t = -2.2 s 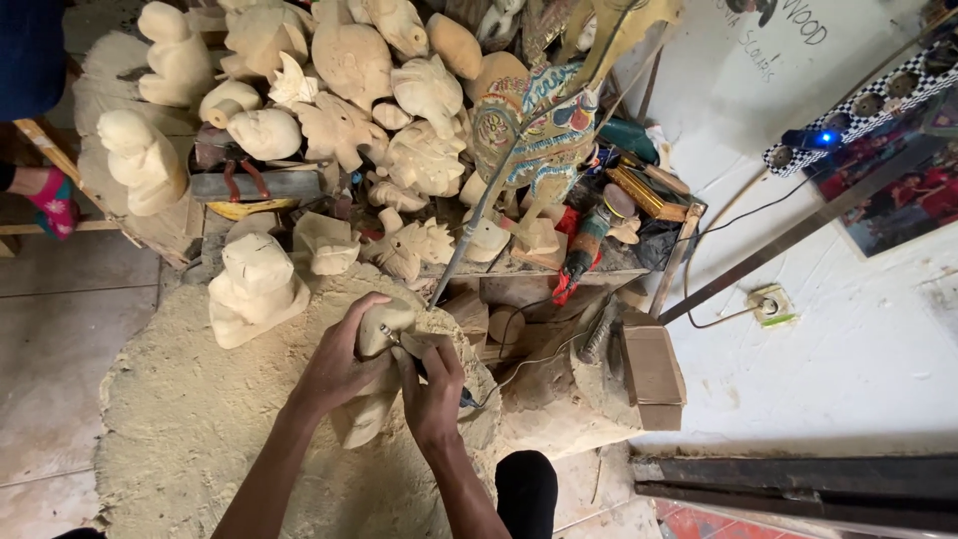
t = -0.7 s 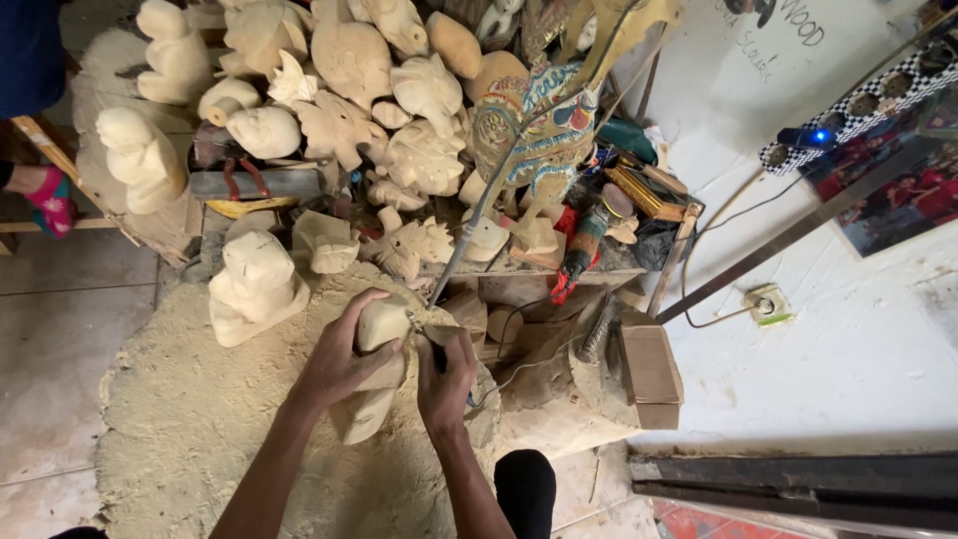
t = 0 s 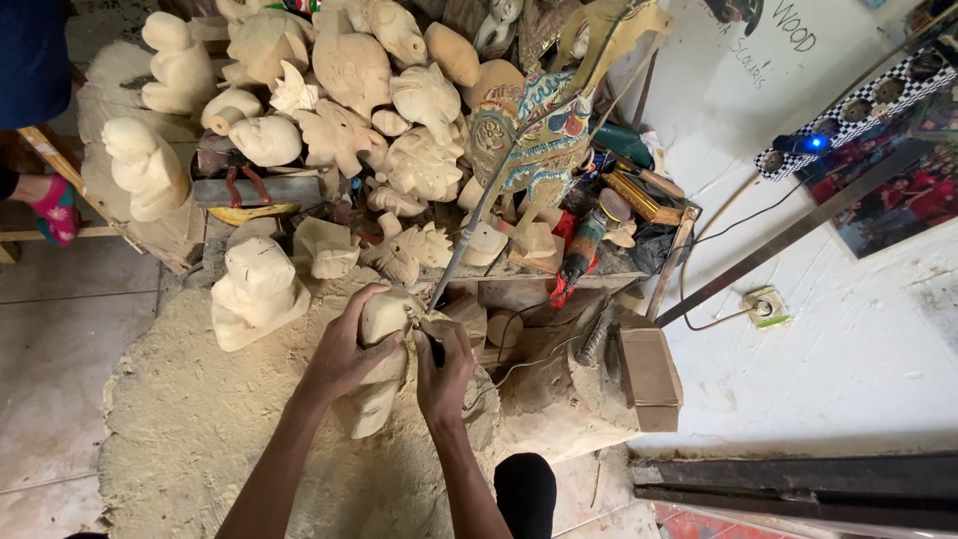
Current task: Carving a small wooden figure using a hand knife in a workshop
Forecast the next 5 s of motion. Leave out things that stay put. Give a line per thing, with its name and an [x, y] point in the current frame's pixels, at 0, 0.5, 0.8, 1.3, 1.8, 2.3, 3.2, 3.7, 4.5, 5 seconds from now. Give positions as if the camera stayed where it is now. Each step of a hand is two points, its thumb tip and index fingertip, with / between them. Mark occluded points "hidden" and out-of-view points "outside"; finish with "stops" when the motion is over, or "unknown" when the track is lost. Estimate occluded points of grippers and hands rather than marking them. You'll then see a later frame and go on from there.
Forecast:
left hand: [402, 335]/[390, 284] [405, 336]/[391, 284] [406, 333]/[389, 279] [409, 348]/[387, 289] [422, 369]/[395, 287] [424, 369]/[395, 291] [423, 368]/[393, 289] [423, 373]/[394, 293] [404, 352]/[389, 301] [404, 346]/[387, 295]

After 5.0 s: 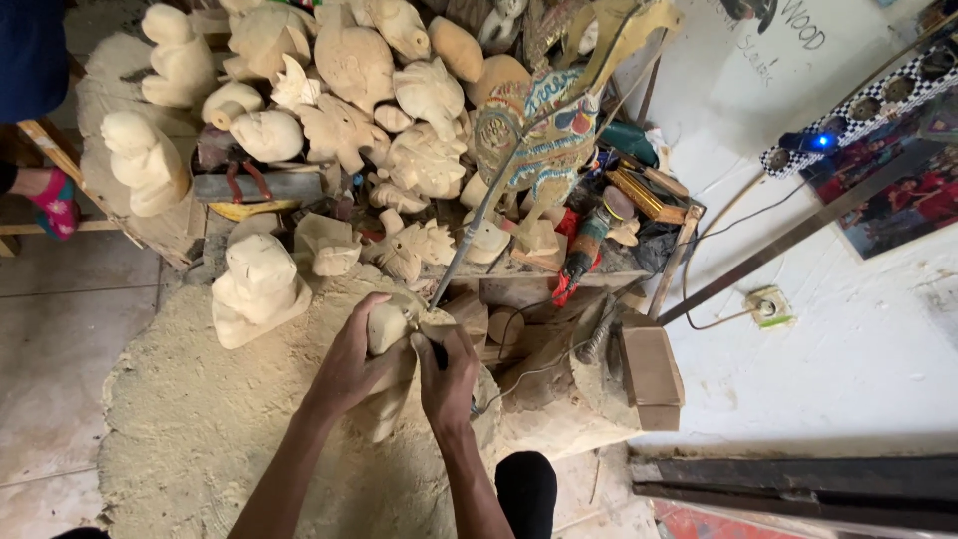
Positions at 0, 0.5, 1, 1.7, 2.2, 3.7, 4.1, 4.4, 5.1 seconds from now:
pale roughly carved wooden figure: [388, 359] [377, 354] [381, 357] [381, 359] [371, 348] [374, 342] stops
left hand: [407, 344]/[390, 292] [403, 345]/[390, 301] [408, 354]/[403, 311] [408, 352]/[403, 311] [395, 344]/[398, 300] [402, 335]/[405, 292] [397, 333]/[403, 292] [394, 335]/[403, 292] [399, 330]/[402, 284]
right hand: [413, 332]/[422, 335] [423, 344]/[423, 341] [425, 347]/[427, 339] [426, 350]/[428, 344] [419, 348]/[422, 336] [415, 348]/[418, 339] [421, 341]/[423, 338] [428, 336]/[428, 334] [413, 345]/[415, 341]

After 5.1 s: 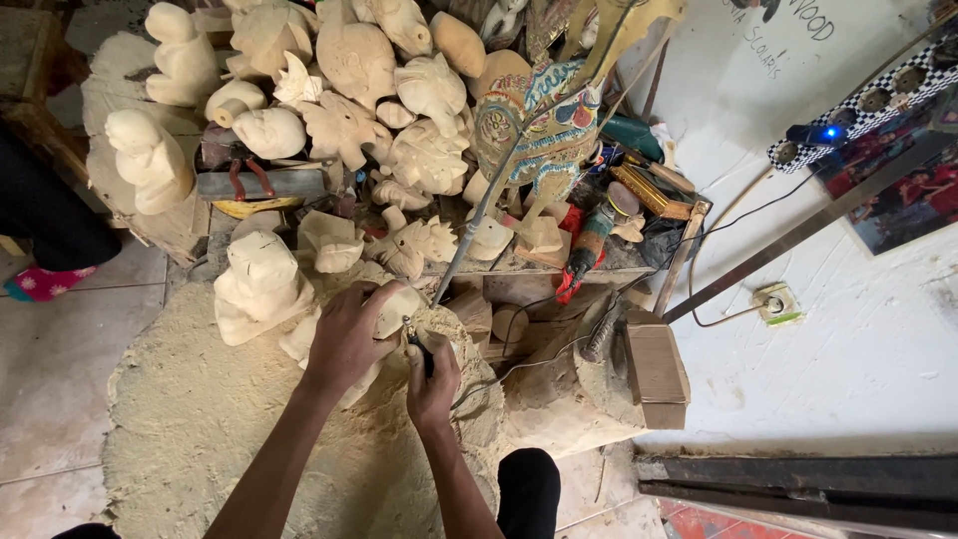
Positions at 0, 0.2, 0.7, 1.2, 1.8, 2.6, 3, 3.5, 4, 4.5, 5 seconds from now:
black corded rotary carving tool: [425, 358] [431, 352] [425, 355] [435, 343] [430, 351] [427, 355] [436, 345] [434, 348] [430, 349] [436, 341] [429, 351]
right hand: [412, 342]/[415, 338] [419, 339]/[421, 338] [412, 341]/[415, 341] [424, 331]/[425, 330] [421, 337]/[422, 329] [415, 342]/[418, 332] [425, 333]/[427, 328] [426, 337]/[429, 327] [418, 336]/[422, 326] [428, 329]/[428, 325] [420, 337]/[421, 332]

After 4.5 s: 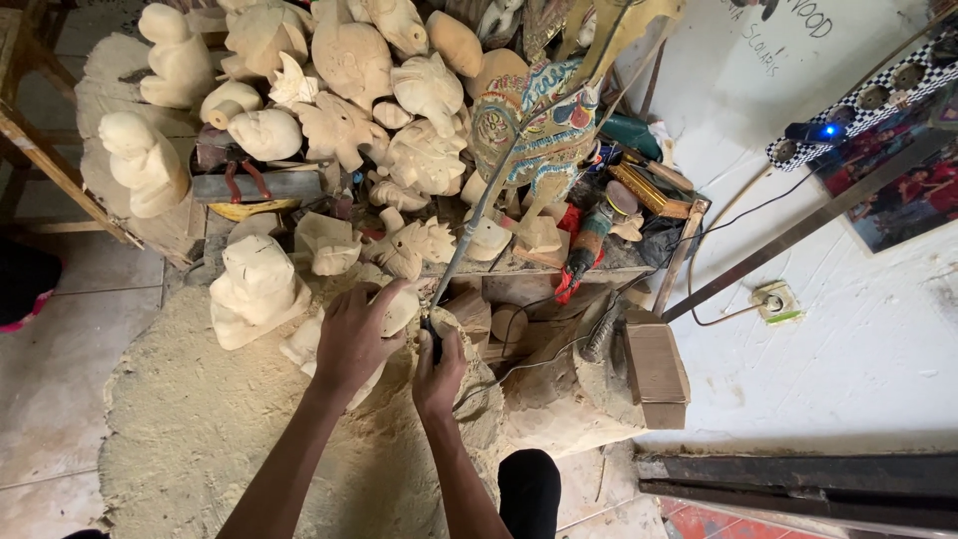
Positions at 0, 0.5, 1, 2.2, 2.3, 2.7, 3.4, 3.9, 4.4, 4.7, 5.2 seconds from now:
pale roughly carved wooden figure: [379, 331] [378, 329] [377, 333] [367, 354] [367, 356] [368, 357] [376, 360] [379, 355] stops
black corded rotary carving tool: [434, 343] [428, 353] [433, 346] [440, 361] [435, 358] [430, 369] [426, 375] stops
left hand: [397, 327]/[406, 278] [395, 323]/[402, 277] [398, 330]/[405, 282] [383, 359]/[374, 305] [382, 364]/[371, 308] [378, 370]/[373, 312] [404, 381]/[364, 309] [403, 376]/[379, 312] [409, 370]/[373, 312] [412, 368]/[372, 311] [406, 374]/[378, 313]
right hand: [426, 331]/[426, 326] [418, 339]/[419, 333] [425, 335]/[428, 329] [433, 351]/[430, 342] [426, 351]/[424, 344] [420, 365]/[414, 354] [414, 366]/[411, 358] [414, 372]/[418, 361] stops

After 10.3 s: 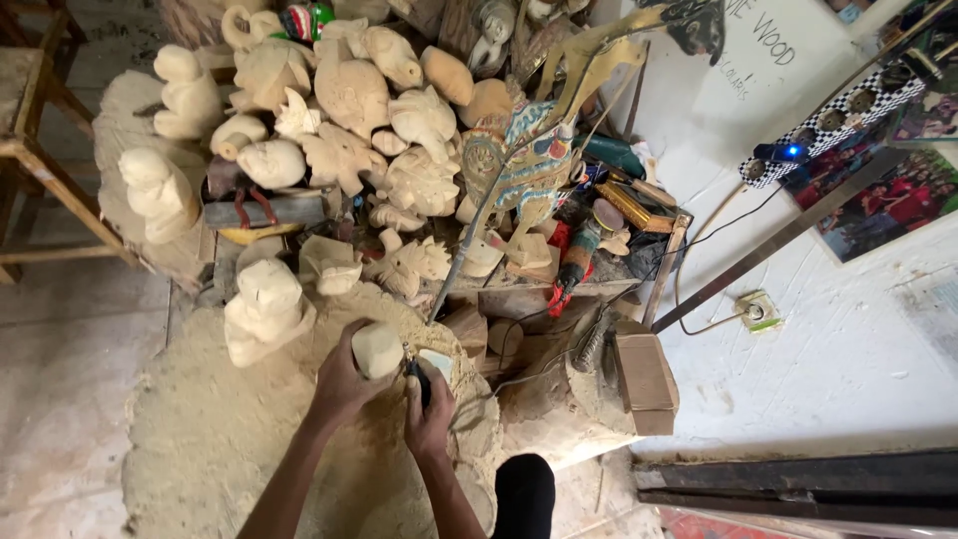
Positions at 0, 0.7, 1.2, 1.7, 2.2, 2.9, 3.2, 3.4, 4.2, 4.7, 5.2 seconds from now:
black corded rotary carving tool: [421, 383] [418, 389] [425, 390] [417, 387] [416, 388] [416, 387] [412, 395] [417, 389] [435, 378] [429, 383] [433, 330]
left hand: [402, 375]/[375, 323] [401, 375]/[375, 324] [386, 373]/[374, 312] [386, 372]/[380, 319] [380, 376]/[370, 321] [381, 376]/[367, 321] [378, 375]/[364, 320] [382, 375]/[366, 322] [394, 375]/[366, 322] stops
right hand: [414, 378]/[415, 358] [411, 386]/[412, 369] [417, 386]/[420, 367] [412, 387]/[411, 373] [409, 384]/[409, 368] [411, 385]/[410, 368] [404, 391]/[403, 376] [409, 383]/[409, 366] [431, 380]/[434, 370] [414, 393]/[420, 389] [427, 353]/[439, 321]

